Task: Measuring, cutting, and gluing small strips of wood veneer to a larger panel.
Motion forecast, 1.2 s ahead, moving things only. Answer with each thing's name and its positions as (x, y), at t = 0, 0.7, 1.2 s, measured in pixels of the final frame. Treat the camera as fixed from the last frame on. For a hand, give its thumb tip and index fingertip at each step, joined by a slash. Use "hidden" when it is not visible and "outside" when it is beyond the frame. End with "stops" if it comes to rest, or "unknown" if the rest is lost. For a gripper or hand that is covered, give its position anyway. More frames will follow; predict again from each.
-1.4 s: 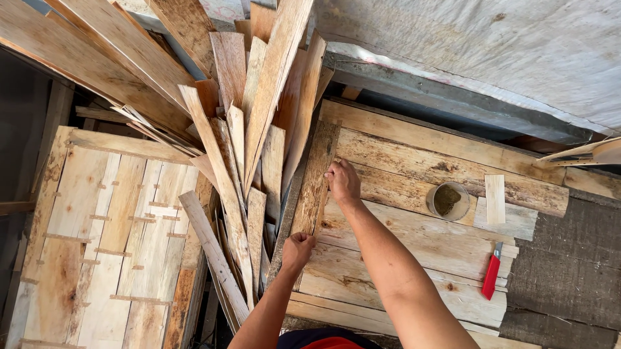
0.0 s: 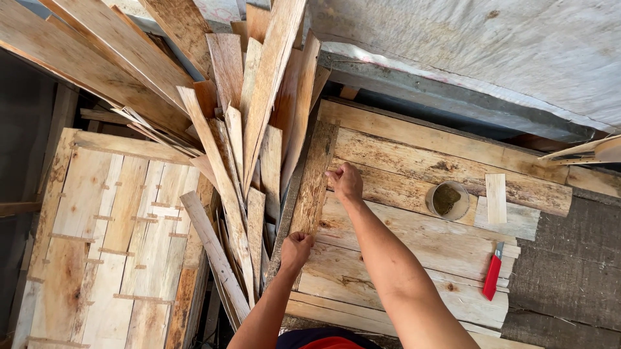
right hand: (327, 173)/(337, 177) (331, 184)/(334, 175) (334, 185)/(334, 174)

